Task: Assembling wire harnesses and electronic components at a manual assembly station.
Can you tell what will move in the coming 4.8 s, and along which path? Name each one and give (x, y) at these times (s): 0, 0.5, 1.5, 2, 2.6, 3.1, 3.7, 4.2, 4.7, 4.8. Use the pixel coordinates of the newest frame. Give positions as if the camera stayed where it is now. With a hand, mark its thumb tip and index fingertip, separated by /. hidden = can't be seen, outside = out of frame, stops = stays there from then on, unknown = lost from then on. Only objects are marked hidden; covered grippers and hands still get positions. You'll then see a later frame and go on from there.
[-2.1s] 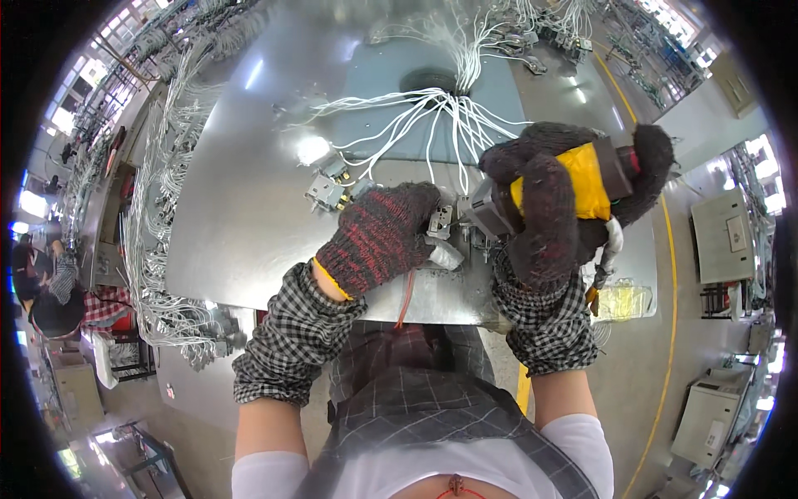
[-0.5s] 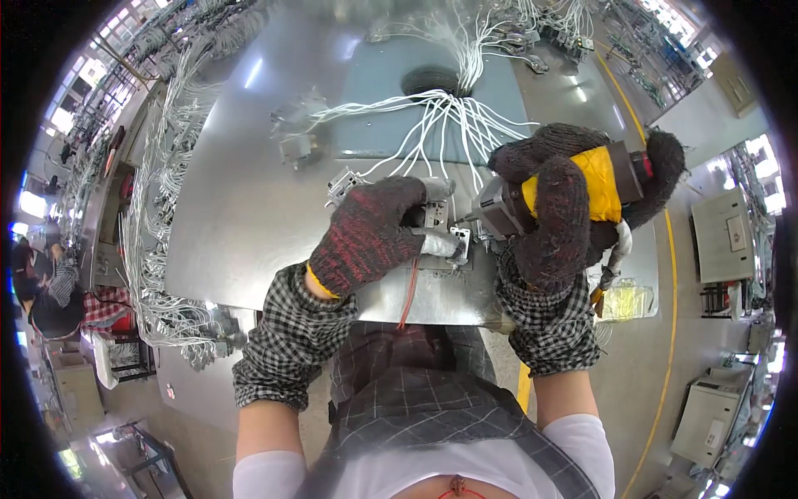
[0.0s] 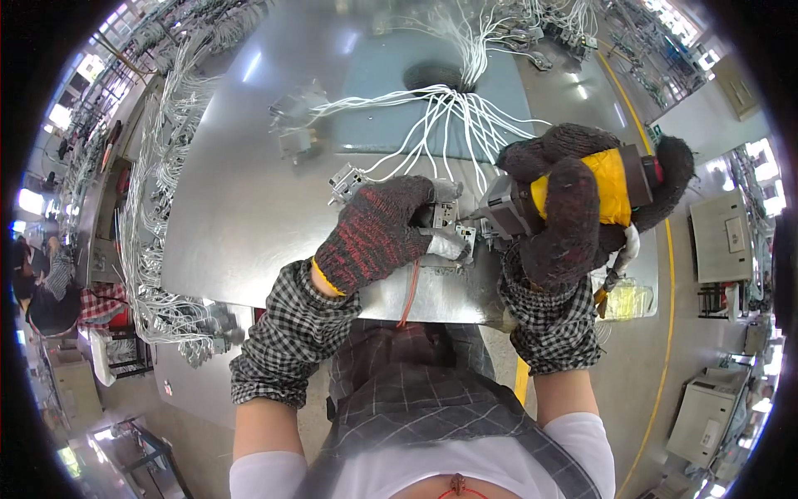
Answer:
yellow-taped electric screwdriver: (576, 191) (565, 192) (572, 188) (568, 192) (566, 195) (613, 180) (587, 194) (556, 196) (564, 167) (590, 173)
bundle of white-wired thermostats: (439, 132) (444, 130) (450, 128) (452, 127) (454, 126) (466, 131) (463, 129) (452, 127) (461, 124) (464, 129)
left hand: (448, 241)/(449, 192) (392, 183)/(384, 135) (463, 252)/(445, 198) (378, 171)/(377, 138) (408, 194)/(407, 161) (475, 249)/(475, 184) (454, 255)/(444, 196) (397, 228)/(395, 170) (426, 239)/(403, 175) (450, 241)/(436, 175)
right hand: (565, 169)/(666, 139) (587, 180)/(556, 132) (572, 169)/(669, 143) (545, 177)/(660, 143) (515, 182)/(642, 140) (631, 159)/(685, 130) (624, 186)/(658, 143) (525, 177)/(652, 134) (564, 139)/(651, 110) (583, 145)/(662, 119)

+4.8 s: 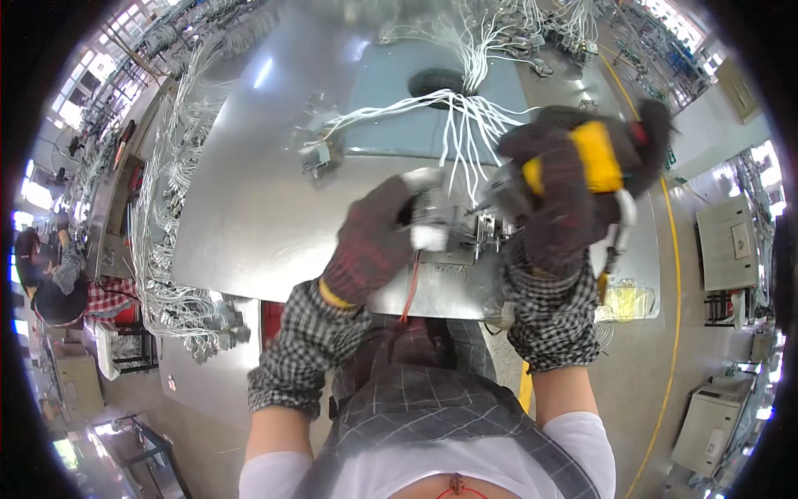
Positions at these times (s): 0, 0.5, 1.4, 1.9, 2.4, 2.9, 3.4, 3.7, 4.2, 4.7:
yellow-taped electric screwdriver: (574, 165) (552, 170) (549, 177) (549, 178) (569, 172) (550, 180) (558, 175) (595, 177) (570, 179) (546, 187)
bundle of white-wired thermostats: (459, 132) (463, 129) (460, 126) (461, 127) (466, 129) (471, 126) (467, 127) (473, 130) (472, 129) (472, 124)
left hand: (447, 238)/(434, 176) (457, 247)/(447, 196) (388, 171)/(380, 120) (418, 245)/(420, 180) (448, 247)/(455, 192) (348, 160)/(338, 124) (416, 208)/(403, 156) (465, 245)/(458, 182) (458, 248)/(443, 192) (423, 231)/(425, 170)
right hand: (564, 138)/(644, 110) (530, 152)/(638, 111) (555, 156)/(586, 112) (571, 159)/(632, 116) (558, 146)/(648, 117) (504, 157)/(618, 113) (550, 151)/(638, 110) (605, 152)/(679, 133) (570, 154)/(635, 118) (531, 169)/(641, 140)

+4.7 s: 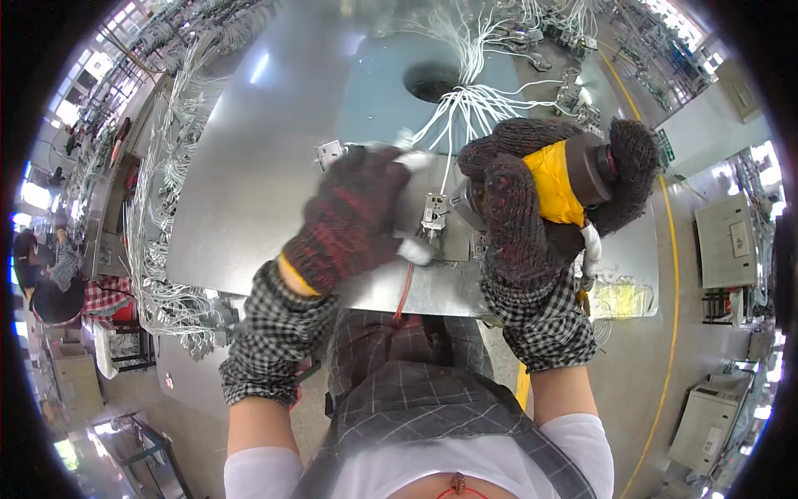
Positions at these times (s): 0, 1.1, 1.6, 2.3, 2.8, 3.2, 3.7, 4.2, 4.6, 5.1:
yellow-taped electric screwdriver: (544, 183) (545, 182) (546, 185) (571, 166) (564, 169) (544, 177) (548, 170) (559, 169) (543, 172) (540, 169)
bundle of white-wired thermostats: (469, 117) (462, 116) (463, 115) (478, 115) (480, 115) (482, 108) (477, 113) (480, 112) (485, 103) (478, 105)
left hand: (418, 227)/(419, 165) (351, 162)/(355, 121) (403, 206)/(407, 157) (434, 225)/(435, 169) (445, 239)/(441, 192) (364, 188)/(352, 149) (419, 262)/(418, 196) (456, 247)/(442, 193) (349, 155)/(337, 123) (406, 217)/(408, 173)
right hand: (528, 165)/(644, 136) (581, 161)/(544, 114) (508, 159)/(610, 124) (560, 144)/(645, 109) (551, 149)/(638, 115) (489, 145)/(614, 109) (531, 148)/(633, 102) (551, 140)/(646, 107) (553, 153)/(654, 112) (573, 165)/(659, 122)

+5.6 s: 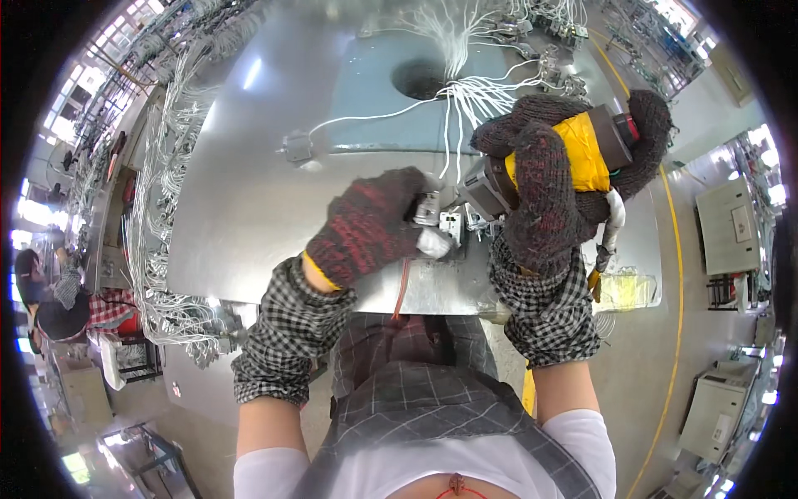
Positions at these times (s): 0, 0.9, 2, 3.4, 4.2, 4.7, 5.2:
yellow-taped electric screwdriver: (555, 157) (539, 172) (573, 155) (529, 183) (671, 212) (690, 238) (710, 290)
bundle of white-wired thermostats: (480, 100) (494, 101) (485, 110) (505, 112) (506, 142) (528, 150) (548, 126)
left hand: (445, 246)/(424, 187) (366, 172)/(354, 134) (409, 217)/(398, 162) (444, 249)/(425, 179) (458, 103)/(460, 112) (516, 67)/(520, 82) (589, 70)/(573, 43)
right hand: (528, 125)/(635, 83) (445, 86)/(547, 15) (569, 130)/(660, 107) (473, 171)/(578, 107) (714, 215)/(727, 184) (731, 244)/(739, 194) (736, 286)/(750, 238)

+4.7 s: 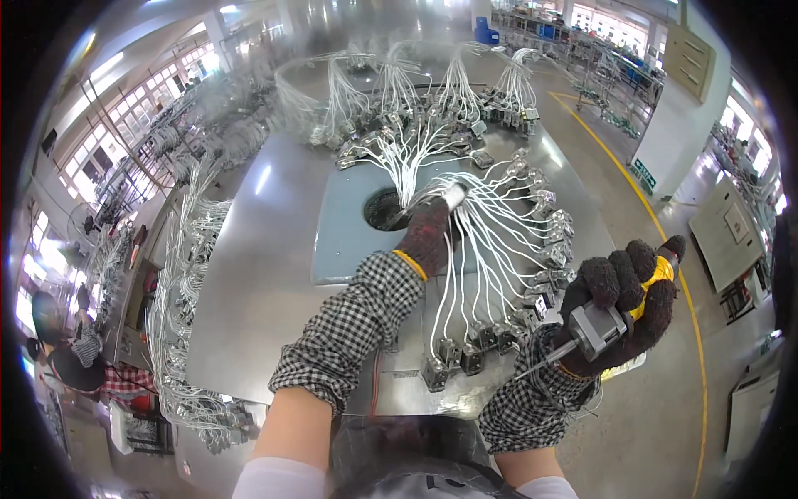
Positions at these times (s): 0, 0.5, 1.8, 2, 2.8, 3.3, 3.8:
yellow-taped electric screwdriver: (623, 306) (661, 344) (600, 341) (588, 297) (533, 274) (540, 258) (525, 274)
bundle of white-wired thermostats: (493, 249) (500, 227) (205, 393) (205, 393) hidden hidden hidden
bundle of white-wired thermostats: (343, 105) (343, 105) (343, 105) (343, 105) (343, 105) (297, 99) (242, 118)
left hand: (458, 181)/(466, 193) (503, 176)/(486, 152) (154, 397)/(152, 401) (138, 372)/(129, 378) (277, 87)/(270, 78) (278, 86)/(273, 80) (204, 121)/(207, 125)
right hand: (671, 293)/(676, 232) (691, 328)/(700, 269) (635, 309)/(627, 287) (617, 272)/(617, 229) (520, 234)/(505, 220) (511, 231)/(493, 222) (530, 242)/(509, 233)

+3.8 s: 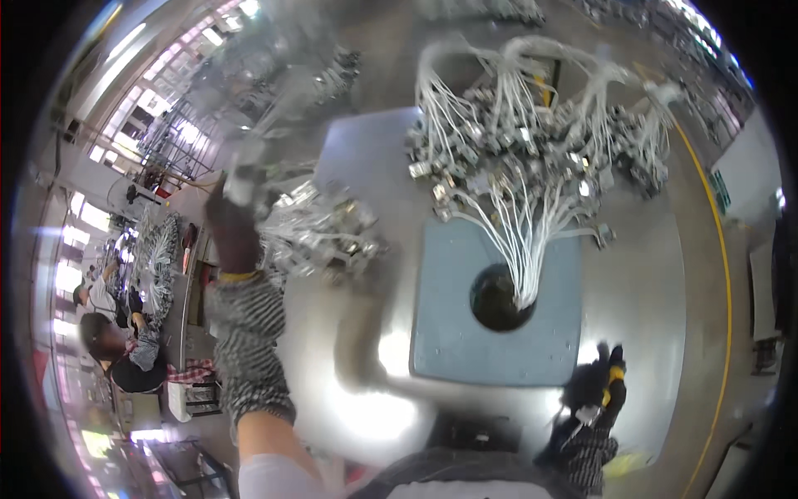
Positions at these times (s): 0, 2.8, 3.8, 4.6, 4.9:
yellow-taped electric screwdriver: (601, 399) (591, 392) (582, 373) (580, 379) (579, 381)
bundle of white-wired thermostats: (305, 225) (443, 334) stops
bundle of white-wired thermostats: (444, 122) (289, 459) (377, 415) (375, 382) (366, 412)
left hand: (241, 178)/(246, 175) (284, 412)/(277, 386) (458, 374)/(425, 333) (456, 330)/(419, 299) (446, 366)/(408, 326)
right hand: (617, 372)/(604, 344) (599, 379)/(598, 341) (588, 362)/(598, 323) (587, 369)/(595, 327) (587, 371)/(593, 329)

